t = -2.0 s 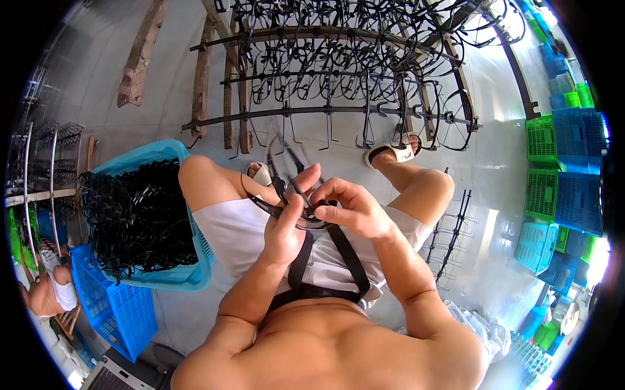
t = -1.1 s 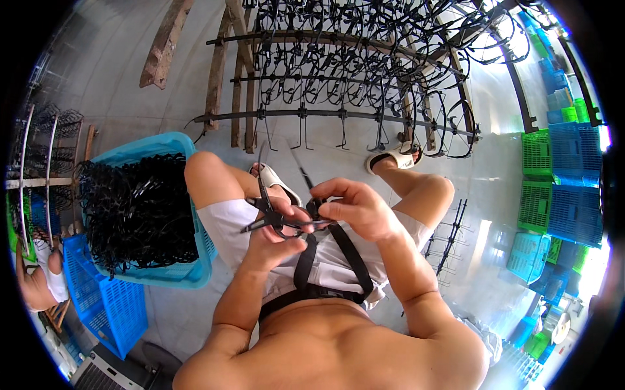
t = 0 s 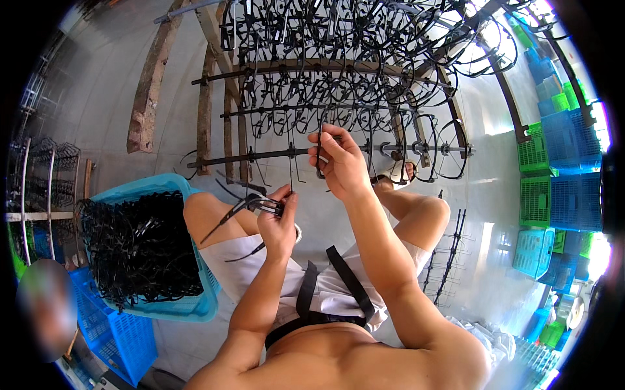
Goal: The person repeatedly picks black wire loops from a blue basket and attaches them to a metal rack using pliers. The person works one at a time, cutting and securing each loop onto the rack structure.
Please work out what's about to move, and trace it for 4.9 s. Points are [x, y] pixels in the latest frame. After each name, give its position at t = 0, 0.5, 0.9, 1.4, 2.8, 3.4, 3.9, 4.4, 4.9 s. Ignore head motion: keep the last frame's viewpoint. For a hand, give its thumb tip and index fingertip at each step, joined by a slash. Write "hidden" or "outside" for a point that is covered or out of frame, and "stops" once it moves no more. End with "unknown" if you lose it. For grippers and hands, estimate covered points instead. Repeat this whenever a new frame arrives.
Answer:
black plastic glasses frame: [320, 152] [320, 153] [320, 166] [325, 158] hidden [326, 159] stops
black plastic glasses frame: hidden hidden hidden hidden [304, 142] [272, 161] [272, 160] [268, 174] [273, 176]
black plastic glasses frame: [258, 203] [258, 202] [257, 197] [258, 197] [230, 259] [224, 208] [224, 207] [221, 196] [222, 197]
left hand: [295, 196]/[290, 187] [293, 195]/[288, 189] [290, 186]/[286, 184] [292, 190]/[287, 184] [253, 236]/[248, 219] [256, 194]/[251, 189] [256, 196]/[251, 190] [249, 183]/[244, 181] [248, 183]/[244, 181]
right hand: [327, 134]/[323, 130] [327, 135]/[323, 131] [325, 151]/[322, 152] [331, 138]/[329, 128] [334, 139]/[322, 121] [280, 136]/[284, 136] [281, 136]/[286, 135] [278, 155]/[282, 152] [281, 152]/[285, 148]

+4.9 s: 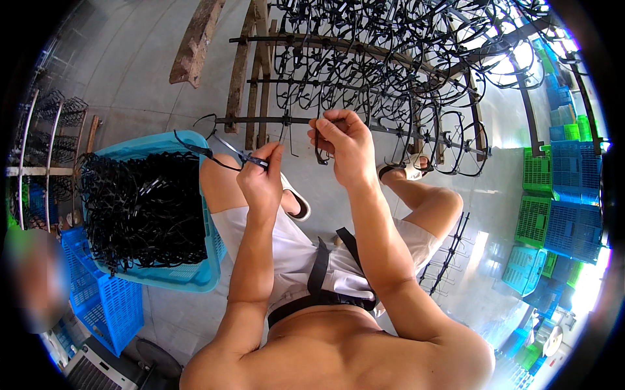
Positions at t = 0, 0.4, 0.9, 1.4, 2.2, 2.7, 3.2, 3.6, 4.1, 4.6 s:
black plastic glasses frame: [318, 139] [313, 121] [313, 121] [313, 121] [313, 121] [313, 121] [313, 121] hidden hidden hidden
black plastic glasses frame: [248, 159] [248, 196] [310, 145] [268, 125] [271, 126] [271, 126] [276, 129] [287, 136] [290, 127] [290, 142]
left hand: [279, 148]/[274, 145] [223, 176]/[248, 174] [205, 175]/[227, 177] [281, 165]/[277, 156] [279, 163]/[277, 158] [275, 162]/[272, 156] [278, 156]/[280, 153] [291, 163]/[282, 146] [295, 153]/[291, 148] [257, 171]/[245, 158]
right hand: [322, 120]/[325, 117] [289, 171]/[291, 130] [320, 118]/[304, 119] [273, 98]/[271, 96] [276, 101]/[273, 96] [277, 104]/[274, 98] [280, 105]/[277, 104] [289, 102]/[284, 102] [292, 100]/[288, 101] [290, 126]/[293, 122]

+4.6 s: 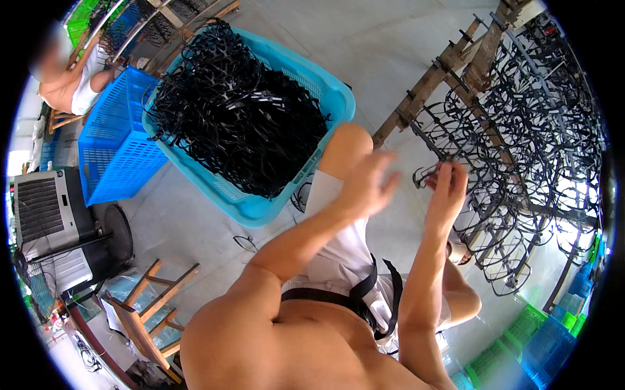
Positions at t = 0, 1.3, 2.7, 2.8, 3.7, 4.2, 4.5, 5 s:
black plastic glasses frame: hidden hidden [494, 344] [509, 351] [520, 279] [519, 285] [518, 289] [517, 290]
black plastic glasses frame: hidden [293, 133] [487, 292] [487, 292] [489, 270] stops
left hand: [393, 173]/[394, 156] [288, 138]/[268, 114] [487, 302]/[486, 306] [486, 311]/[490, 311] [492, 280]/[490, 279] stops
right hand: [446, 166]/[446, 163] [312, 109]/[298, 112] [500, 333]/[495, 329] [509, 352]/[505, 345] [524, 273]/[519, 268] [518, 284]/[516, 277] [512, 287]/[515, 279] [510, 291]/[514, 280]

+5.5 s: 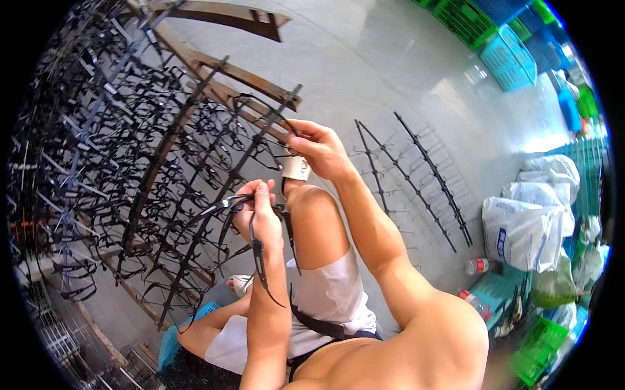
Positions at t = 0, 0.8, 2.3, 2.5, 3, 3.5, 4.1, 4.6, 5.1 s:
black plastic glasses frame: [279, 132] [272, 115] stops
black plastic glasses frame: hidden [283, 251] [253, 164] [251, 160] [236, 158] stops
black plastic glasses frame: hidden hidden hidden hidden [242, 273] [231, 202] [211, 188] [231, 205] [233, 205]
black plastic glasses frame: [239, 205] [221, 247] [215, 241] [221, 240] [208, 265] [233, 300] [265, 289] [241, 290] [239, 286]
left hand: [261, 183]/[258, 182] [241, 233]/[255, 233] [233, 213]/[229, 210] [239, 214]/[236, 211] [229, 253]/[237, 235] [267, 297]/[261, 287] [236, 254]/[227, 248] [218, 246]/[216, 240] [221, 245]/[217, 237]
right hand: [292, 141]/[285, 124] [289, 241]/[289, 231] [265, 169]/[255, 169] [260, 165]/[253, 158] [249, 260]/[248, 255] [229, 176]/[231, 166] [201, 175]/[203, 176] [238, 205]/[233, 203] [236, 205]/[235, 201]

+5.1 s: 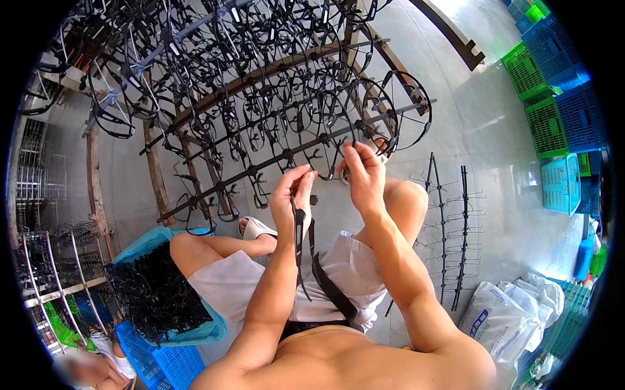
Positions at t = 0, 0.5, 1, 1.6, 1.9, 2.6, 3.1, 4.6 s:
black plastic glasses frame: [350, 148] [337, 131] stops
black plastic glasses frame: [298, 222] [307, 236] [315, 144] [314, 155] [320, 170] hidden hidden [296, 151]
black plastic glasses frame: hidden hidden hidden hidden hidden [180, 266] [168, 278] [195, 252]
left hand: [309, 175]/[306, 167] [297, 224]/[297, 186] [279, 202]/[269, 192] [278, 192]/[275, 186] [285, 183]/[281, 180] [180, 261]/[177, 268] [168, 281]/[165, 277] [229, 245]/[225, 233]
right hand: [347, 150]/[343, 147] [318, 222]/[307, 237] [314, 137]/[311, 139] [322, 165]/[316, 158] [326, 162]/[325, 152] [240, 245]/[235, 237] [170, 280]/[174, 279] [319, 198]/[308, 186]

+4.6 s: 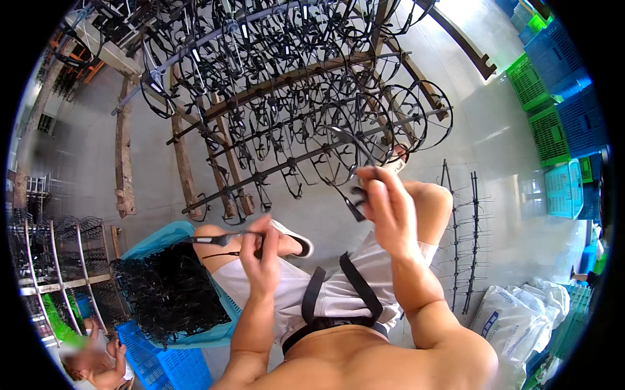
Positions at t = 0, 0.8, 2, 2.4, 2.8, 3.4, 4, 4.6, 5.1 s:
black plastic glasses frame: [366, 180] [307, 144] hidden [265, 170] [265, 170] [265, 170] hidden hidden hidden
black plastic glasses frame: [232, 240] [241, 214] hidden [299, 231] [297, 179] [275, 169] [291, 189] hidden hidden
left hand: [270, 234]/[266, 221] [270, 210]/[267, 205] [245, 213]/[256, 197] [204, 235]/[194, 208] [245, 223]/[237, 212] [248, 222]/[242, 214] [249, 211]/[239, 202] [201, 262]/[206, 266] [182, 275]/[192, 264]
right hand: [372, 182]/[360, 173] [305, 137]/[300, 138] [280, 215]/[282, 196] [301, 225]/[290, 232] [291, 170]/[286, 190] [274, 159]/[268, 171] [291, 184]/[288, 174] [225, 261]/[224, 250] [211, 286]/[218, 280]

